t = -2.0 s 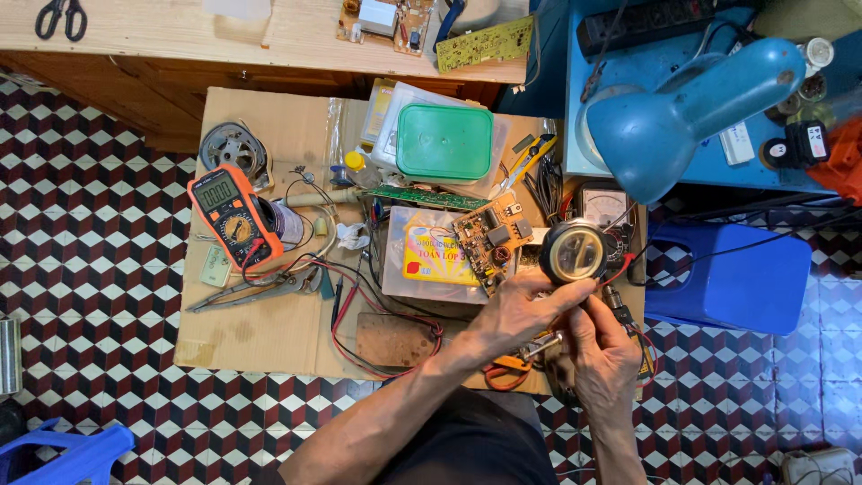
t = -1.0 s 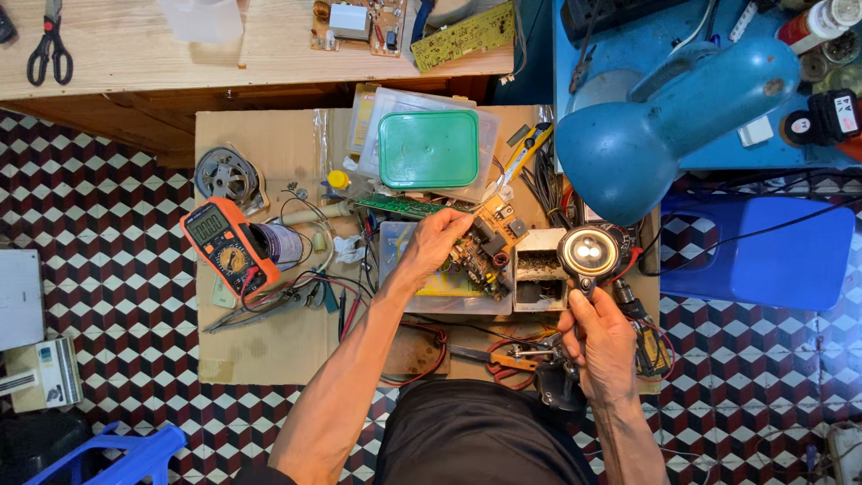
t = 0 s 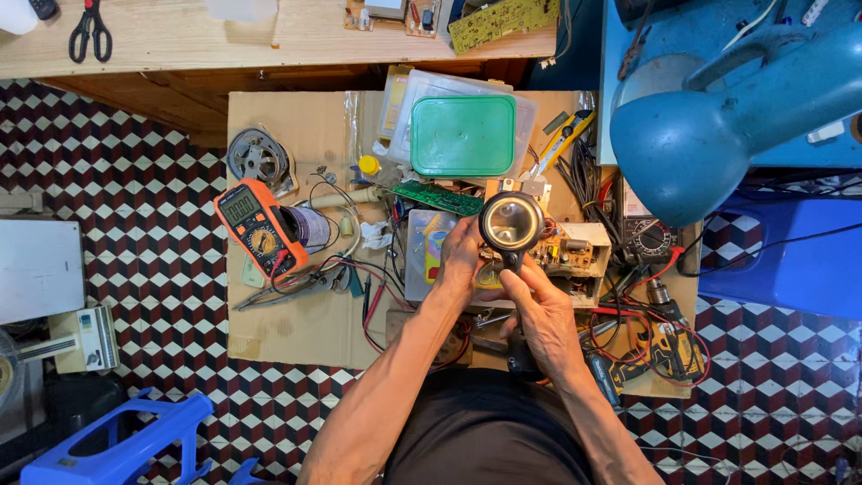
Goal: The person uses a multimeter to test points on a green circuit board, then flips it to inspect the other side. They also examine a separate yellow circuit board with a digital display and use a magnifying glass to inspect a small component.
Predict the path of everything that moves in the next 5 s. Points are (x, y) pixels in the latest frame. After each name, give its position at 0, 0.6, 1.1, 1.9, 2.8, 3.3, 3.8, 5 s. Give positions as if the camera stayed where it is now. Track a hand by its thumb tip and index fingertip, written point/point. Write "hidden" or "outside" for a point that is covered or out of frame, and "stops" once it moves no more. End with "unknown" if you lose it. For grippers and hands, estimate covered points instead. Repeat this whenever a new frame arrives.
yellow-orange circuit board with components: (543, 242) (552, 238) (553, 237) (551, 237) (558, 235) (561, 236) stops
left hand: (479, 218)/(489, 216) (490, 212)/(497, 213) (488, 209)/(497, 209) (491, 212)/(498, 212) (490, 212)/(500, 209) stops

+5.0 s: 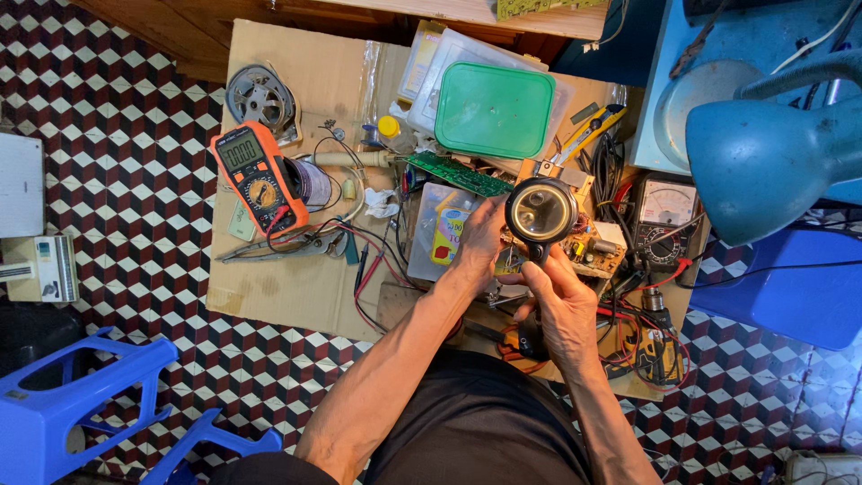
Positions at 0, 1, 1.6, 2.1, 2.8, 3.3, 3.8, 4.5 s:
magnifying glass with black stand: (541, 214) (541, 213) (542, 216) (541, 214) (538, 212) (538, 214) (606, 242) (598, 282)
yellow-orange circuit board with components: (575, 234) (575, 233) (576, 235) (575, 234) (573, 232) (573, 234) (532, 211) (512, 212)
left hand: (508, 198)/(517, 196) (509, 197)/(519, 196) (509, 200)/(518, 198) (510, 198)/(519, 195) (506, 198)/(518, 191) (504, 199)/(517, 191) (494, 201)/(503, 199) (474, 197)/(476, 200)
right hand: (529, 268)/(515, 253) (529, 267)/(516, 251) (528, 269)/(515, 255) (528, 268)/(514, 254) (526, 268)/(516, 247) (526, 268)/(514, 248) (580, 292)/(564, 275) (575, 322)/(552, 332)

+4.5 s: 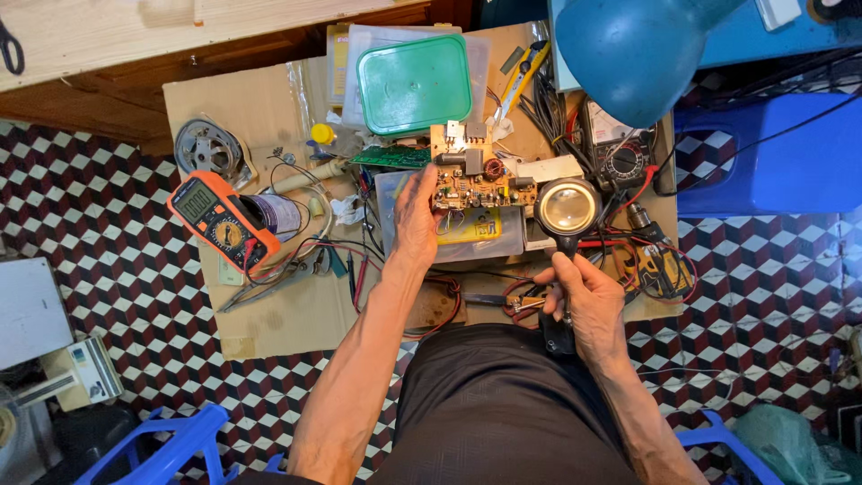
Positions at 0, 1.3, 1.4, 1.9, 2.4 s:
magnifying glass with black stand: (567, 212) (538, 194) (520, 130) outside outside
left hand: (430, 171)/(436, 174) (422, 166)/(431, 160) (426, 161)/(437, 158) (439, 164)/(450, 164) (434, 169)/(445, 163)
right hand: (561, 259)/(543, 276) (538, 254)/(533, 259) (522, 214)/(521, 212) (417, 19)/(432, 15) (526, 113)/(521, 107)

